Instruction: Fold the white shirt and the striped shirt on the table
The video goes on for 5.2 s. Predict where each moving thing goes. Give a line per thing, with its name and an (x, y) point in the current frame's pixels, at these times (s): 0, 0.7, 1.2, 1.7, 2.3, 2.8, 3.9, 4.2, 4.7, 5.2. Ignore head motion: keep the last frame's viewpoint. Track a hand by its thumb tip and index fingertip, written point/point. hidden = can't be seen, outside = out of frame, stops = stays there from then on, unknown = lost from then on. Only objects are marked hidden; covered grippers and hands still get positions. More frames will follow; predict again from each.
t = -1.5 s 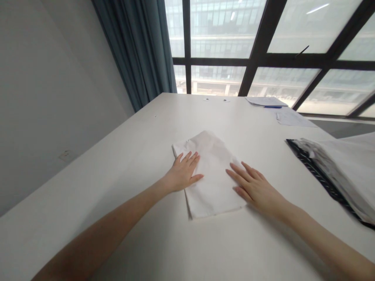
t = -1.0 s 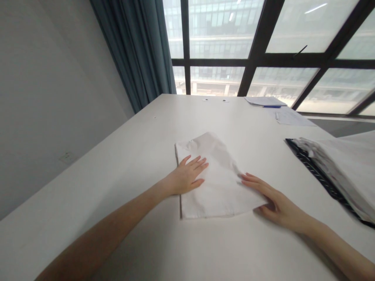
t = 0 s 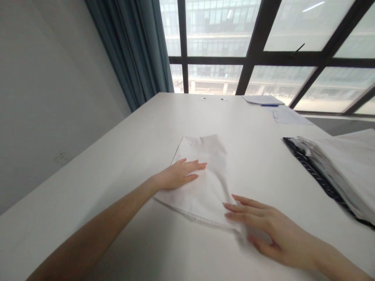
folded white shirt: (201, 180) (199, 180) (199, 179) (201, 179) (199, 179) (199, 180) (208, 164) (208, 162) (206, 161) (207, 158)
left hand: (199, 175)/(207, 167) (214, 206)/(219, 184) (211, 219)/(221, 193) (209, 221)/(222, 201) (209, 221)/(222, 201) (209, 224)/(222, 204) (183, 198)/(196, 180) (182, 189)/(191, 177) (189, 187)/(195, 174) (189, 180)/(191, 170)
right hand: (251, 239)/(226, 218) (243, 162)/(241, 155) (240, 166)/(238, 163) (240, 161)/(240, 157) (242, 162)/(237, 154) (218, 173)/(216, 159) (243, 161)/(235, 154) (236, 181)/(230, 167) (229, 175)/(221, 170) (229, 175)/(222, 169)

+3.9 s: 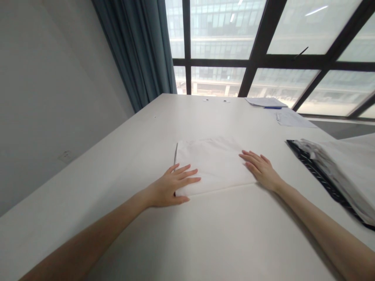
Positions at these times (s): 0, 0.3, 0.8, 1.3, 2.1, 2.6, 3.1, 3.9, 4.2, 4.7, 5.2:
folded white shirt: (212, 165) (212, 163) (210, 161) (211, 158) (210, 156) (211, 156) (211, 155) (214, 160) stops
left hand: (187, 198)/(200, 180) (185, 189)/(195, 177) (193, 187)/(199, 174) (192, 180)/(195, 170) (184, 168)/(184, 163) (181, 162)/(181, 163) (201, 167)/(197, 163) (210, 179)/(211, 176) stops
right hand: (246, 162)/(239, 156) (240, 182)/(234, 168) (232, 176)/(225, 171) (233, 176)/(225, 170) (245, 167)/(243, 163) (248, 162)/(243, 164) (248, 161)/(243, 163) (226, 179)/(221, 172) stops

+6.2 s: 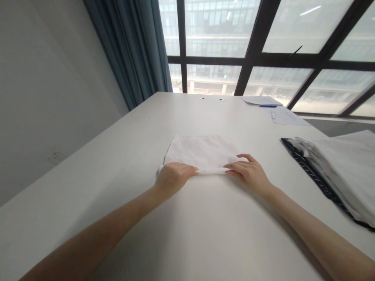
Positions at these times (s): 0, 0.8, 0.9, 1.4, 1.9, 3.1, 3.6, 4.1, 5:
left hand: (198, 173)/(196, 171) (187, 165)/(187, 160) (184, 165)/(185, 158) (180, 161)/(181, 155) (178, 155)/(178, 149) (175, 151)/(175, 156) (179, 157)/(178, 154) (179, 155)/(177, 156) (176, 153)/(179, 155)
right hand: (227, 172)/(225, 169) (235, 168)/(231, 164) (237, 166)/(234, 162) (242, 161)/(240, 159) (244, 157)/(241, 159) (244, 157)/(242, 161) (244, 157)/(242, 161) (244, 156)/(241, 160) (238, 166)/(236, 161)

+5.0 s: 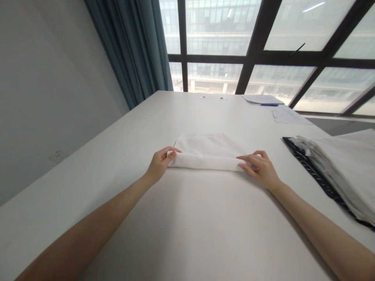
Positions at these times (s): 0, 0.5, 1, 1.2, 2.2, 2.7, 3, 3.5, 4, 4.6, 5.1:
left hand: (177, 152)/(180, 154) (191, 166)/(191, 161) (192, 169)/(190, 166) (192, 166)/(189, 164) (179, 155)/(179, 154) (178, 153)/(178, 152) (176, 151)/(177, 151) (179, 153)/(181, 151) (190, 166)/(190, 162) (194, 169)/(196, 170) (205, 178)/(205, 175)
right hand: (240, 165)/(237, 160) (238, 164)/(237, 162) (232, 171)/(229, 166) (232, 170)/(230, 167) (240, 160)/(240, 161) (242, 158)/(242, 159) (244, 158)/(241, 159) (244, 158)/(240, 160) (235, 170)/(233, 165) (231, 170)/(228, 166) (226, 175)/(220, 175)

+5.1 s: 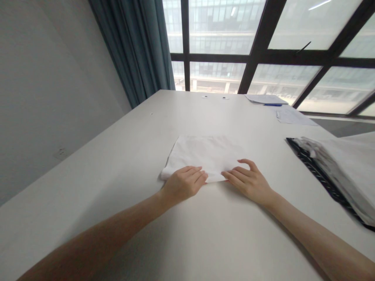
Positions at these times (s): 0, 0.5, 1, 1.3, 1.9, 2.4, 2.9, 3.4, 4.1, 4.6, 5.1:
folded white shirt: (209, 158) (208, 159) (208, 159) (209, 155) (211, 151) (211, 149) (213, 150) stops
left hand: (206, 180)/(207, 177) (208, 183)/(206, 180) (206, 181)/(204, 178) (200, 176)/(201, 172) (190, 163)/(187, 158) (187, 159)/(185, 153) (181, 155)/(184, 151) (179, 152)/(181, 149) (175, 147)/(180, 151) (184, 158)/(181, 148) (187, 166)/(186, 159)
right hand: (228, 178)/(222, 177) (225, 180)/(219, 177) (228, 179)/(221, 176) (232, 174)/(228, 169) (243, 162)/(242, 158) (247, 157)/(247, 154) (252, 154)/(250, 152) (254, 153)/(251, 152) (256, 153)/(250, 153) (258, 152)/(251, 152) (259, 152)/(252, 150)

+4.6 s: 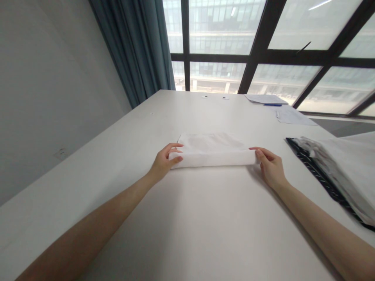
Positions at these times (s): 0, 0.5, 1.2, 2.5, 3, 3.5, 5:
folded white shirt: (213, 151) (214, 151) (213, 152) (211, 155) (210, 157) (210, 159) (210, 152)
left hand: (185, 156)/(182, 147) (187, 164)/(186, 158) (185, 154)/(184, 158) (195, 172)/(190, 168) (202, 177)/(204, 174) (207, 180)/(208, 178) (194, 167)/(192, 162)
right hand: (257, 151)/(250, 151) (258, 150)/(251, 149) (249, 154)/(244, 156) (231, 172)/(230, 164) (228, 175)/(223, 170) (227, 178)/(220, 176) (241, 161)/(239, 160)

